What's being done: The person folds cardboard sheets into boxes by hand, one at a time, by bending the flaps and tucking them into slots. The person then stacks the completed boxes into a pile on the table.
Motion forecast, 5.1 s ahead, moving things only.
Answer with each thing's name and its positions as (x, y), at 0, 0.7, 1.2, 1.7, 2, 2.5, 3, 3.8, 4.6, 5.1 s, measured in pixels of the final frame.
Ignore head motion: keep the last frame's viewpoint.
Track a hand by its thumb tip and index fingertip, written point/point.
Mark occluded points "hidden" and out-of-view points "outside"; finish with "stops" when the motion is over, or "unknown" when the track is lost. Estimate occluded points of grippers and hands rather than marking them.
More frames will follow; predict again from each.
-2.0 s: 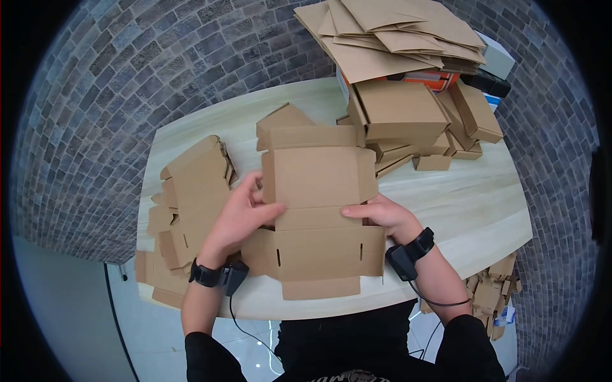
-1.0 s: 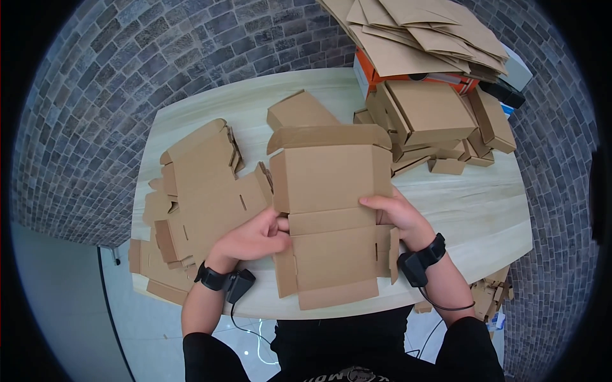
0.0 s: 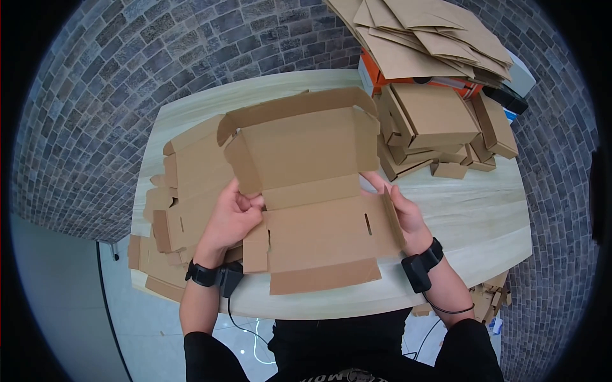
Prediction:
brown cardboard mailer box: (314, 199) (322, 197) (321, 195) (320, 190) (313, 195) (310, 185) (322, 222) (329, 216) (326, 220) (335, 210)
left hand: (257, 212)/(261, 165) (277, 215)/(288, 200) (274, 231)/(289, 199) (301, 222)/(285, 179) (273, 207)/(263, 164) (268, 218)/(244, 160) (283, 206)/(277, 187) (273, 220)/(285, 190) (287, 211)/(296, 189) (261, 199)/(298, 184)
right hand: (393, 184)/(356, 168) (366, 204)/(356, 173) (367, 207)/(352, 183) (360, 206)/(346, 184) (350, 223)/(337, 190) (353, 231)/(336, 206) (361, 211)/(352, 169) (364, 194)/(359, 159) (381, 209)/(359, 161) (370, 216)/(362, 167)

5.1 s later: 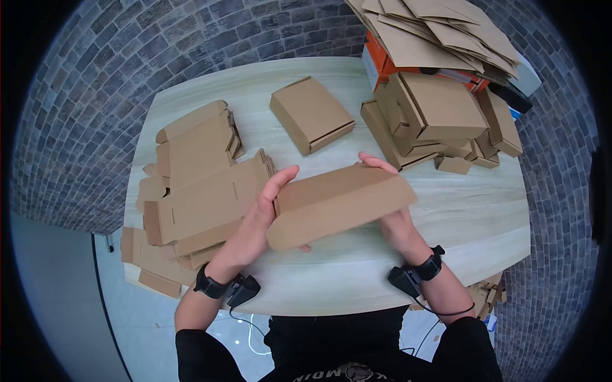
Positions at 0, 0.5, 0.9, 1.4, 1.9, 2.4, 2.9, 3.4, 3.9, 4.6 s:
brown cardboard mailer box: (339, 202) (342, 200) (341, 201) (342, 202) (343, 204) (346, 205) (350, 203) (351, 205) (392, 52) (415, 109)
left hand: (260, 190)/(299, 174) (301, 236)/(294, 168) (307, 226)/(290, 177) (313, 230)/(287, 168) (307, 223)/(290, 171) (300, 215)/(296, 165) (307, 219)/(306, 174) (315, 229)/(326, 200) (280, 114)/(293, 72) (148, 183)/(142, 176)
right hand: (378, 210)/(369, 157) (392, 188)/(375, 159) (400, 180)/(407, 143) (396, 186)/(415, 138) (397, 190)/(402, 140) (411, 188)/(410, 140) (419, 187)/(394, 153) (412, 184)/(386, 160) (400, 169)/(385, 161) (389, 176)/(381, 167)

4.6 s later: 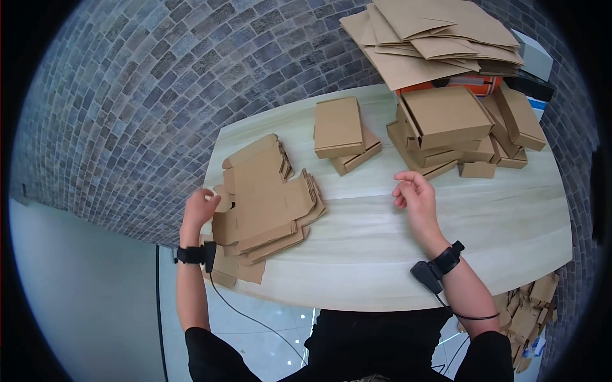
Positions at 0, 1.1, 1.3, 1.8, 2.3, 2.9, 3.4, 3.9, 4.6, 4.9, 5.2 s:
brown cardboard mailer box: (260, 196) (238, 201) (208, 193) (314, 171) (336, 184) (355, 234) (355, 233) (368, 236) (363, 231) stops
left hand: (217, 196)/(212, 192) (192, 214)/(194, 206) (172, 202)/(177, 203) (280, 207)/(274, 188) (304, 217)/(304, 176) (307, 218)/(309, 192) (296, 221)/(305, 194) (302, 210)/(324, 195) (291, 200)/(326, 199) (293, 196)/(327, 201) (299, 198)/(326, 202)
right hand: (403, 184)/(396, 177) (395, 193)/(388, 190) (387, 197)/(380, 197) (410, 179)/(376, 178) (403, 179)/(379, 169) (391, 205)/(381, 179) (400, 205)/(378, 180) (382, 199)/(371, 176) (397, 181)/(372, 173) (382, 192)/(369, 176) (378, 199)/(371, 175)

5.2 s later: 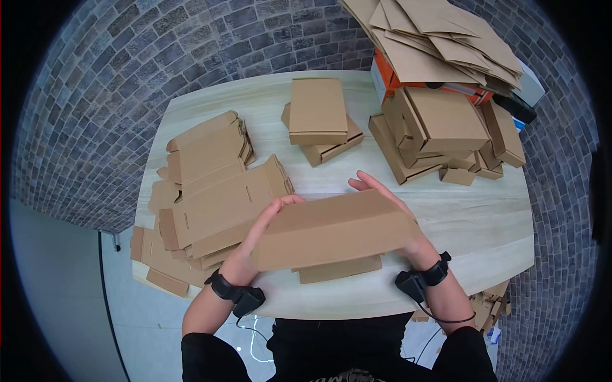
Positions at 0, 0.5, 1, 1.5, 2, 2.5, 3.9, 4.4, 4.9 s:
brown cardboard mailer box: (335, 234) (337, 240) (338, 248) (340, 252) (325, 253) (347, 247) (334, 250) (341, 254) (332, 250)
left hand: (271, 194)/(302, 200) (286, 207)/(305, 203) (291, 205)/(310, 209) (285, 208)/(309, 205) (282, 202)/(307, 206) (284, 208)/(313, 209) (275, 222)/(289, 211) (298, 223)/(312, 212) (291, 215)/(309, 210)
right hand: (377, 205)/(361, 173) (392, 195)/(374, 163) (380, 214)/(357, 186) (374, 226)/(351, 190) (374, 259)/(346, 200) (360, 227)/(355, 196) (393, 225)/(369, 186) (385, 221)/(358, 210) (415, 237)/(359, 183)

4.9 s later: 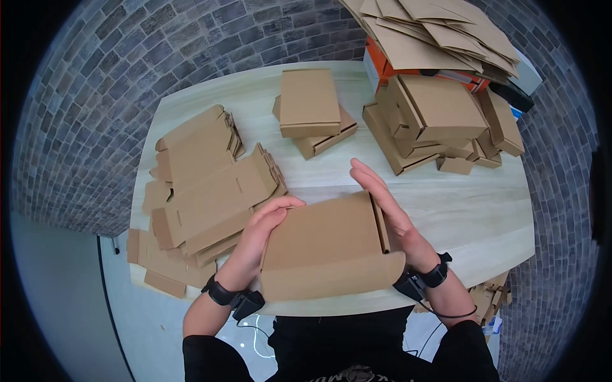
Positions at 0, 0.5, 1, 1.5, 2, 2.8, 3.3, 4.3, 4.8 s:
brown cardboard mailer box: (327, 245) (337, 229) (340, 216) (334, 225) (338, 225) (337, 220) (334, 217) (333, 220) (335, 222)
left hand: (284, 211)/(303, 205) (284, 206)/(304, 196) (304, 240)/(297, 191) (301, 251)/(282, 204) (318, 263)/(281, 190) (311, 252)/(278, 194) (290, 228)/(273, 185) (301, 239)/(289, 190) (316, 251)/(282, 184)
right hand: (413, 231)/(353, 175) (356, 245)/(358, 179) (371, 217)/(370, 175) (383, 196)/(384, 162) (386, 199)/(378, 165) (389, 198)/(380, 170) (384, 205)/(383, 168) (393, 197)/(369, 189) (396, 193)/(372, 192)

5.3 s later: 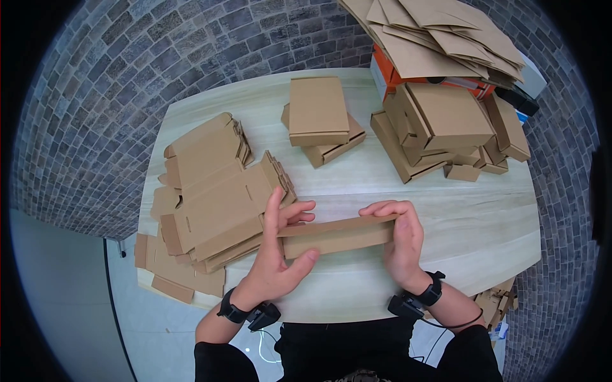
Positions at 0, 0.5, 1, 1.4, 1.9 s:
brown cardboard mailer box: (339, 237) (341, 240) (345, 226) (353, 227) (338, 82)
left hand: (316, 252)/(274, 185) (315, 252)/(276, 186) (320, 251)/(317, 207) (315, 255)/(322, 220) (312, 137)/(334, 116)
right hand: (400, 217)/(379, 214) (401, 220)/(377, 217) (396, 224)/(374, 212) (409, 210)/(386, 188) (396, 191)/(387, 186)

